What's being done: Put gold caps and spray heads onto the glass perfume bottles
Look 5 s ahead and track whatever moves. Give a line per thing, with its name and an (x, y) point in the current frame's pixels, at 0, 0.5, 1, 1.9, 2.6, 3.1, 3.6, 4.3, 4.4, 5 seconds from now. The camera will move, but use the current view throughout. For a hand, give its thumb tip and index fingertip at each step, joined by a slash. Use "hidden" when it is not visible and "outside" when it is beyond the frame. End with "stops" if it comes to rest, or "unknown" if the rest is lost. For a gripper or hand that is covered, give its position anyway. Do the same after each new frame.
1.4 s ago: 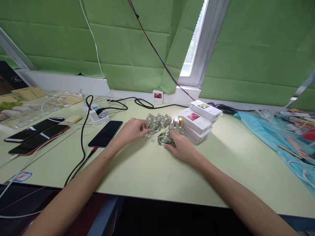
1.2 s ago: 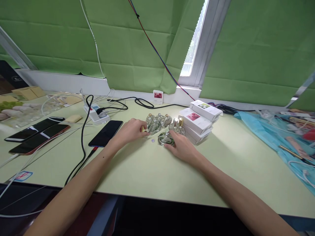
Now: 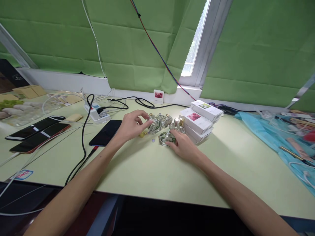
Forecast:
silver spray head: (150, 117) (145, 111) (154, 118) (163, 122) (166, 127) (167, 130) stops
left hand: (153, 121)/(148, 121) (148, 113)/(143, 110) (156, 122)/(154, 117) (162, 126)/(162, 122) (166, 130)/(168, 125) (167, 132)/(169, 129) stops

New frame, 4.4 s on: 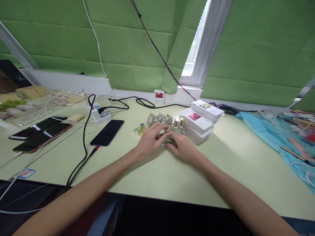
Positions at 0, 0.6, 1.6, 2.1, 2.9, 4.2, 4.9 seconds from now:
left hand: (169, 133)/(169, 130) (168, 132)/(169, 130) (170, 135)/(168, 126) (169, 137)/(169, 128) (170, 139)/(170, 130) (170, 139)/(170, 133) (169, 139)/(167, 137)

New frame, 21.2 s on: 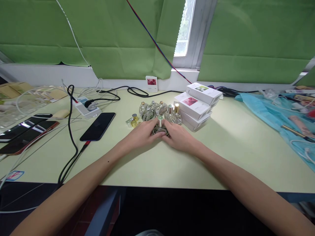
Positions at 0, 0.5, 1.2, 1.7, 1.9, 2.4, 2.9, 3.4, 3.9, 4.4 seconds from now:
right hand: (162, 134)/(162, 129) (162, 134)/(162, 130) (162, 133)/(162, 125) (163, 134)/(161, 117) (162, 136)/(159, 115) (162, 135)/(158, 119) (164, 124)/(155, 117) (162, 122)/(157, 118) (162, 123)/(155, 119) (162, 123)/(158, 121)

